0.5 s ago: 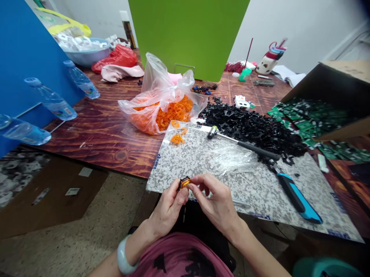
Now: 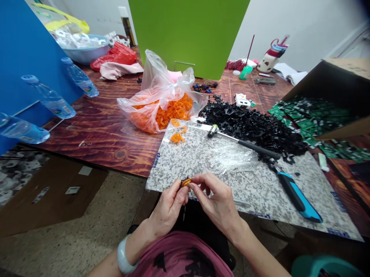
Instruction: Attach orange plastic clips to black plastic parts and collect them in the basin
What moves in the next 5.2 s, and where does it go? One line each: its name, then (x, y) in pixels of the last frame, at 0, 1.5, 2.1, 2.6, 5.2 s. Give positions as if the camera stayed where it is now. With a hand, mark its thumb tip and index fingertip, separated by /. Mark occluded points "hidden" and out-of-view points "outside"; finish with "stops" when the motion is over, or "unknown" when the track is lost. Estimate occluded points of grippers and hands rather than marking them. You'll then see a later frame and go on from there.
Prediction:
black plastic part: (185, 180) (189, 191) (189, 196) (189, 199) hidden
orange plastic clip: (186, 182) (188, 195) (189, 201) (189, 203) hidden
left hand: (186, 188)/(186, 199) (186, 200)/(187, 213) (187, 205)/(188, 218) (187, 208)/(187, 221) unknown
right hand: (194, 185)/(192, 184) (193, 196)/(190, 196) (193, 201)/(191, 205) (193, 203)/(192, 209) (287, 157)/(280, 156)

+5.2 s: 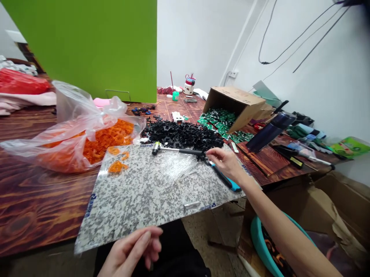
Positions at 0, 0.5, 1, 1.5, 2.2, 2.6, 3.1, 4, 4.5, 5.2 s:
black plastic part: (205, 158) (151, 224) (146, 217) (144, 215) (144, 217) (144, 216) (141, 221) (143, 237) stops
small metal pin: hidden hidden hidden (141, 222) (143, 227) (141, 227) (149, 224) hidden hidden hidden
right hand: (209, 156)/(206, 156) (159, 228)/(153, 235) (194, 182)/(196, 184) (149, 228)/(147, 232) (147, 230)/(146, 237) (145, 231)/(143, 236) (147, 229)/(149, 229) (146, 246)/(160, 241) (150, 248)/(159, 247) (150, 246)/(150, 245)

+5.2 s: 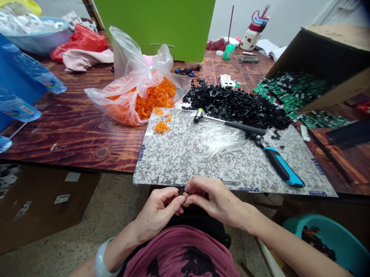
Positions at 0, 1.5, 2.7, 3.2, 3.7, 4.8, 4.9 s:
black plastic part: (182, 190) (178, 173) (166, 169) (168, 167) (168, 168) (172, 166) (173, 166)
orange plastic clip: (168, 119) (168, 119) (168, 120) (178, 152) (181, 155) (173, 168) (174, 168)
left hand: (185, 197)/(184, 210) (176, 177)/(181, 184) (159, 169)/(165, 183) (161, 166)/(167, 178) (165, 170)/(169, 179) (173, 174)/(177, 183) (173, 174)/(177, 183)
right hand: (188, 198)/(188, 197) (185, 172)/(186, 173) (170, 121)/(167, 118) (178, 146)/(181, 153) (185, 157)/(189, 155) (181, 170)/(180, 170) (181, 170)/(180, 169)

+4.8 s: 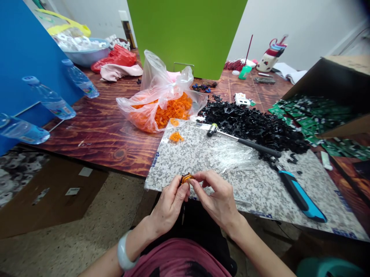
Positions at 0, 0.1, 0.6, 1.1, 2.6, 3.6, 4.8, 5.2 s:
small mallet with black handle: (240, 140) (240, 140) (240, 140) (240, 140) (240, 140) (240, 140) (241, 140) (242, 188)
black plastic part: (186, 176) (186, 176) (186, 178) (190, 183) (193, 193) (197, 198) (179, 198) (174, 199)
orange plastic clip: (187, 178) (187, 178) (188, 180) (191, 186) (193, 195) (201, 200) (178, 195) (169, 198)
thin metal rod: (183, 216) (183, 216) (183, 216) (183, 217) (185, 217) hidden (182, 216) (173, 222)
left hand: (185, 184)/(188, 194) (186, 184)/(188, 194) (185, 185)/(187, 195) (187, 192)/(189, 203) (189, 201)/(192, 209) (195, 207)/(199, 208) (175, 199)/(178, 207) (172, 199)/(175, 208)
right hand: (194, 181)/(193, 181) (194, 181)/(193, 181) (195, 183)/(193, 182) (195, 188)/(190, 184) (196, 199)/(193, 195) (203, 204)/(199, 203) (222, 132)/(224, 132) (218, 174)/(211, 169)

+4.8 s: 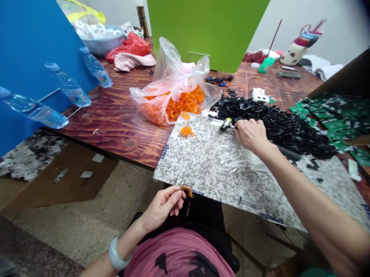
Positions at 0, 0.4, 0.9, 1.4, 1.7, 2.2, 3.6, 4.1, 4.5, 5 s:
small mallet with black handle: (256, 138) (257, 189) (247, 241) (216, 222) (246, 183) (262, 137) (258, 136) stops
orange plastic clip: (187, 189) (183, 189) (183, 189) (184, 193) (183, 195) (184, 197) hidden hidden hidden hidden
black plastic part: hidden hidden hidden hidden hidden hidden hidden (322, 154) (246, 188) (212, 195)
thin metal rod: (188, 209) (179, 213) (175, 217) (173, 218) (175, 218) (178, 217) hidden hidden hidden (207, 219)
left hand: (182, 192)/(184, 200) (180, 191)/(182, 200) (179, 192)/(181, 201) (179, 192)/(181, 200) (179, 198)/(183, 202) (177, 202)/(185, 197) unknown
right hand: (235, 129)/(237, 129) (232, 172)/(224, 166) (213, 207)/(202, 197) (199, 199)/(189, 191) (219, 165)/(214, 158) (232, 132)/(231, 131) outside (317, 153)/(320, 148) (266, 184)/(253, 187) (228, 190)/(219, 189)

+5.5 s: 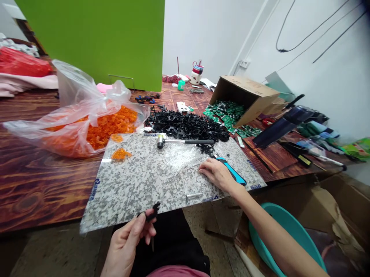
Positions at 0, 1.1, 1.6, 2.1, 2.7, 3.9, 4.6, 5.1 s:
left hand: (147, 214)/(155, 213) (147, 218)/(158, 228) (150, 220)/(161, 219) (146, 216)/(156, 224) (143, 218)/(151, 230) (144, 218)/(154, 221) (142, 218)/(152, 224) (143, 226)/(144, 246)
right hand: (201, 169)/(203, 172) (157, 222)/(155, 228) (158, 222)/(156, 228) (154, 227)/(151, 225) (154, 224)/(152, 230) (150, 228)/(151, 240) (151, 228)/(149, 230) (155, 225)/(153, 221)

